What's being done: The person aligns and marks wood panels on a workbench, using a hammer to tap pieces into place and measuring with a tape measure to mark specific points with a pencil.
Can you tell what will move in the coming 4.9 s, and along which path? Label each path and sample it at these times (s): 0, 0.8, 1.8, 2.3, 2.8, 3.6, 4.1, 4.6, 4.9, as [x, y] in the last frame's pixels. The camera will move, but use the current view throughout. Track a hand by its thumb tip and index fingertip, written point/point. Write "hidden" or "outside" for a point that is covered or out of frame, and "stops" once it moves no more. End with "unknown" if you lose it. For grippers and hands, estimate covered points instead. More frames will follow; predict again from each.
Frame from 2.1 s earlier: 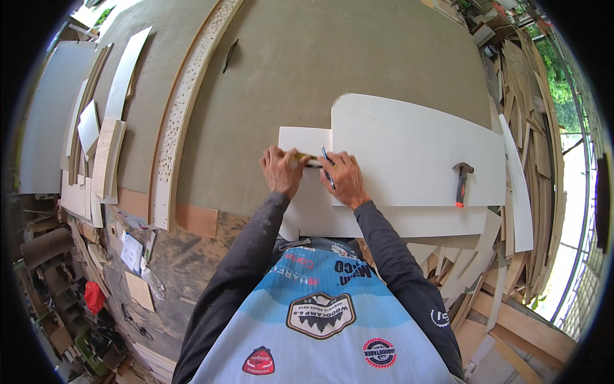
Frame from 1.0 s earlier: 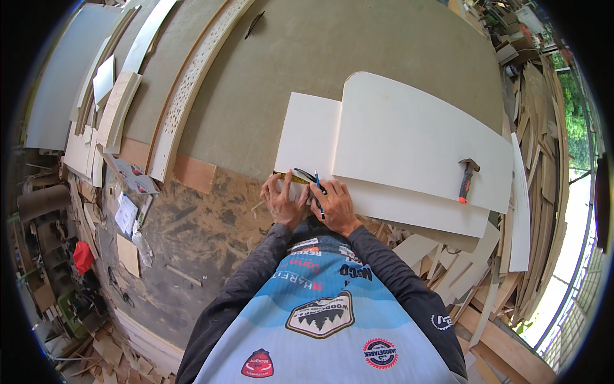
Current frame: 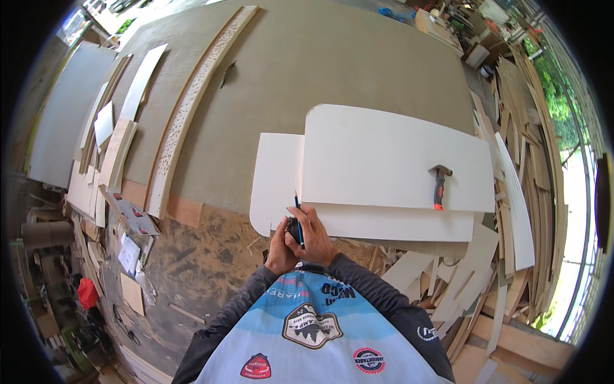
black tape measure: [293, 227] [207, 164] stops
blue pencil: [299, 221] [278, 205] [294, 248] [346, 220] [373, 179] [326, 113] stops
rectangular tan plywood piece: [117, 153] [117, 153] [114, 127] [249, 142] [302, 152] stops
left hand: [283, 219]/[299, 219] [225, 168]/[210, 152] [121, 144]/[113, 136] [265, 165]/[225, 148] [325, 169]/[277, 149] [320, 218]/[299, 177] stops
right hand: [287, 235]/[293, 208] [273, 207]/[275, 194] [292, 240]/[300, 237] [340, 214]/[349, 208] [366, 179]/[373, 167] [317, 117]/[317, 107] stops

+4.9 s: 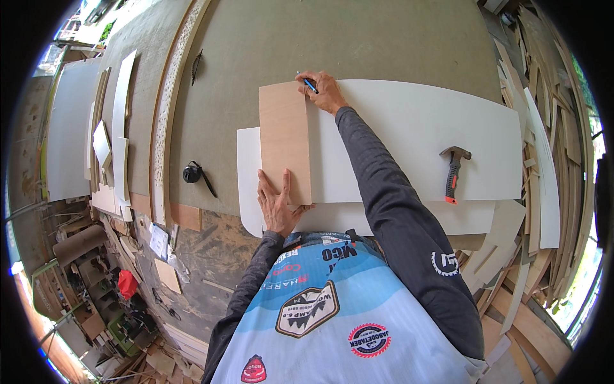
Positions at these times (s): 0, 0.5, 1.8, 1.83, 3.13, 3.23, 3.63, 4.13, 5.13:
blue pencil: [309, 84] [310, 83] [310, 83] [310, 83] [310, 84] [309, 84] [310, 84] [309, 84] [334, 80]
right hand: [299, 89]/[299, 79] [300, 88]/[299, 80] [301, 88]/[300, 80] [301, 88]/[300, 80] [303, 88]/[300, 80] [302, 89]/[299, 80] [301, 88]/[300, 80] [302, 88]/[301, 80] [326, 77]/[323, 71]

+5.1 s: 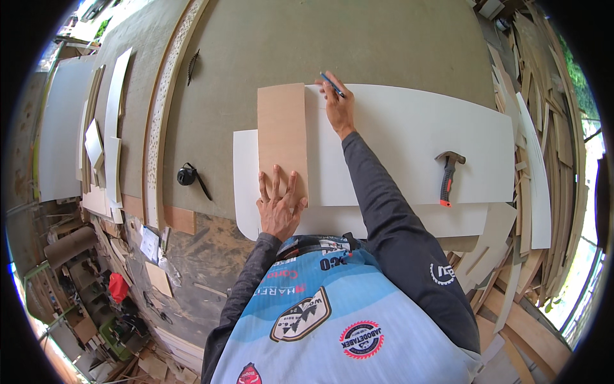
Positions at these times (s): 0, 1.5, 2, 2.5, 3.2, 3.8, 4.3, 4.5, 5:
blue pencil: [332, 84] [333, 225] [353, 205] [352, 215] [271, 231] [260, 240] [271, 237] stops
rectangular tan plywood piece: [283, 144] [283, 143] [262, 144] [149, 167] [224, 166] [234, 173] [241, 175] stops
left hand: [304, 200]/[295, 173] [305, 199]/[295, 173] [281, 189]/[257, 165] [169, 192]/[143, 184] [243, 210]/[219, 187] [245, 214]/[211, 184] [251, 215]/[227, 182] stops
right hand: [325, 81]/[321, 75] [325, 226]/[320, 225] [351, 202]/[341, 205] [352, 205]/[345, 217] [264, 233]/[262, 228] [253, 244]/[260, 232] [261, 236]/[268, 232] stops

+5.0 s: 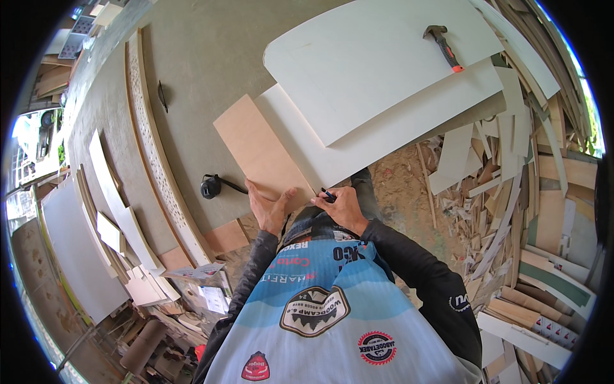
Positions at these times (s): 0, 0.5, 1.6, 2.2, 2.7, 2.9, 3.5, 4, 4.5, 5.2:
blue pencil: [327, 195] [327, 194] [327, 193] [328, 193] [327, 193] [328, 192] [326, 192] [327, 193] [327, 192] [270, 95]
right hand: [314, 200]/[323, 201] [314, 200]/[322, 202] [315, 199]/[322, 201] [315, 199]/[323, 201] [315, 198]/[322, 199] [315, 198]/[322, 199] [314, 199]/[322, 200] [314, 200]/[321, 201] [315, 198]/[322, 200] [267, 93]/[267, 99]

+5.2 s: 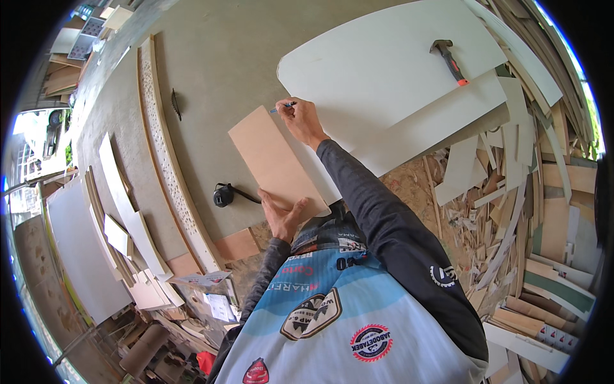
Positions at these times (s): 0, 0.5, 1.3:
blue pencil: [283, 108] [283, 110] [373, 192]
left hand: [306, 200]/[263, 185] [307, 200]/[263, 184] [294, 194]/[261, 180]
right hand: [280, 106]/[280, 111] [281, 110]/[280, 114] [370, 189]/[367, 190]

